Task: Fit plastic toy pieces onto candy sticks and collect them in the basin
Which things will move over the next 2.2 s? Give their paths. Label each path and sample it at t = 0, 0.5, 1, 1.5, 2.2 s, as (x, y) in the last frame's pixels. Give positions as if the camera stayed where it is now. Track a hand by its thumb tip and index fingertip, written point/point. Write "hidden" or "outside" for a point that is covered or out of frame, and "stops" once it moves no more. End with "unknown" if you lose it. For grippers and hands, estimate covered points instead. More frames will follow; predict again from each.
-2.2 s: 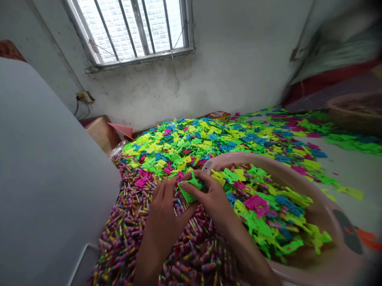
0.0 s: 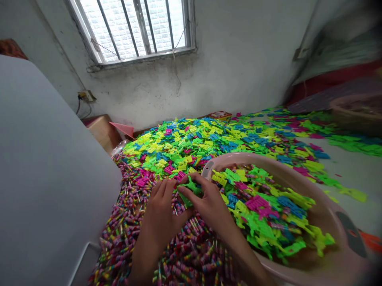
green plastic toy piece: (189, 191) (189, 192) (192, 189) (195, 186) hidden
left hand: (186, 202)/(183, 185) (184, 203)/(184, 187) (191, 198)/(186, 183) (193, 198)/(186, 191) (191, 215)/(186, 199)
right hand: (180, 186)/(180, 184) (180, 187)/(178, 186) (182, 182)/(183, 182) (186, 179)/(187, 178) unknown

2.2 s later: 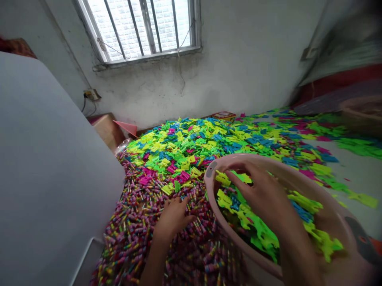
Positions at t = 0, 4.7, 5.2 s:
candy stick with red end: hidden (202, 237) (174, 214)
left hand: (194, 214)/(189, 199) (205, 237)/(217, 229) (184, 209)/(191, 202)

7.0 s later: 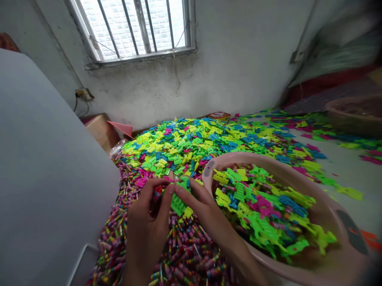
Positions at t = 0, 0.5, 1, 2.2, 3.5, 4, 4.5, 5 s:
green plastic toy piece: (179, 198) (174, 186) (184, 187) (186, 180) (190, 198) (190, 198) (189, 198) (191, 200)
candy stick with red end: (158, 191) (150, 190) (164, 192) (161, 192) (167, 195) stops
left hand: (174, 185)/(171, 185) (163, 183)/(160, 176) (176, 186)/(175, 187) (172, 185)/(170, 185) (178, 188)/(178, 184) (179, 188)/(178, 184) (178, 187)/(178, 182) (179, 191)/(182, 192)
right hand: (174, 186)/(172, 181) (182, 182)/(181, 173) (187, 174)/(186, 174) (177, 192)/(183, 178) (180, 189)/(181, 190) (181, 187)/(181, 189) (182, 187)/(182, 189) (181, 190)/(180, 190)

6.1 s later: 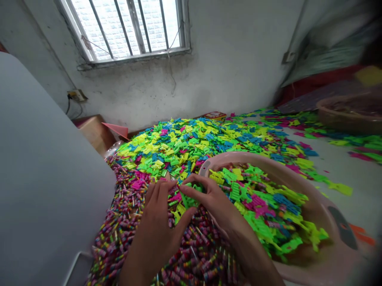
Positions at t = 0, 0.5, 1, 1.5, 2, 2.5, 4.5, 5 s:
green plastic toy piece: (190, 197) (189, 202) (188, 203) (187, 202) (194, 197) (197, 195) (247, 202) (247, 202)
left hand: (189, 204)/(181, 186) (195, 209)/(183, 192) (194, 210)/(181, 194) (193, 210)/(180, 197) (201, 205)/(187, 189) (203, 204)/(191, 198) unknown
right hand: (177, 187)/(181, 190) (178, 188)/(180, 191) (175, 190)/(179, 194) (175, 190)/(178, 192) (185, 187)/(186, 185) (186, 182)/(190, 186) (179, 204)/(176, 203) (176, 206)/(174, 212)

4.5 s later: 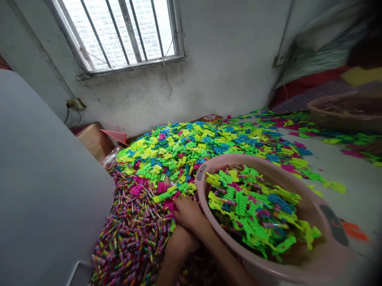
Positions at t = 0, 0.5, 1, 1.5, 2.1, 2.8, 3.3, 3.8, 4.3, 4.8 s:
magenta plastic toy piece: (170, 207) (169, 211) (169, 213) (170, 199) (186, 179) (182, 181) (183, 186) (188, 188) (185, 188) (180, 196)
striped candy stick: hidden hidden hidden hidden (175, 188) (172, 188) (173, 187) (171, 189) (168, 191) (167, 187)
right hand: (177, 208)/(175, 207) (175, 210)/(173, 216) (175, 205)/(166, 206) (178, 188)/(168, 185) (193, 173)/(186, 170) (184, 177)/(184, 175) (184, 179)/(186, 173) (188, 178)/(184, 173) (177, 183)/(178, 180) (169, 193)/(170, 188)

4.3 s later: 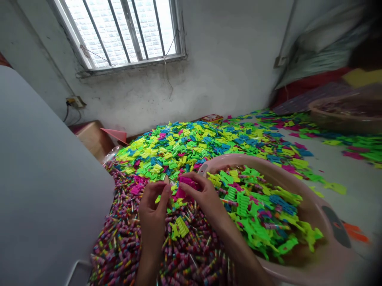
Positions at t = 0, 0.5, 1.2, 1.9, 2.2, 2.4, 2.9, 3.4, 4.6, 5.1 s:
magenta plastic toy piece: (187, 188) (181, 196) (182, 198) (181, 199) (182, 199) (183, 199) (182, 198) (181, 198) (186, 197) (186, 197)
left hand: (170, 187)/(167, 187) (170, 189)/(167, 187) (170, 189)/(168, 188) (170, 190)/(170, 190) (170, 190)/(171, 189) (171, 190)/(171, 189) (171, 190)/(171, 190) (169, 191)/(169, 191) (172, 196)/(175, 191) (176, 199)/(176, 192)
right hand: (179, 183)/(179, 180) (171, 193)/(171, 188) (170, 198)/(172, 191) (171, 194)/(173, 190) (171, 193)/(173, 189) (172, 193)/(174, 189) (171, 191)/(174, 188) (170, 193)/(172, 189) (174, 189)/(182, 188) (173, 190)/(181, 189)

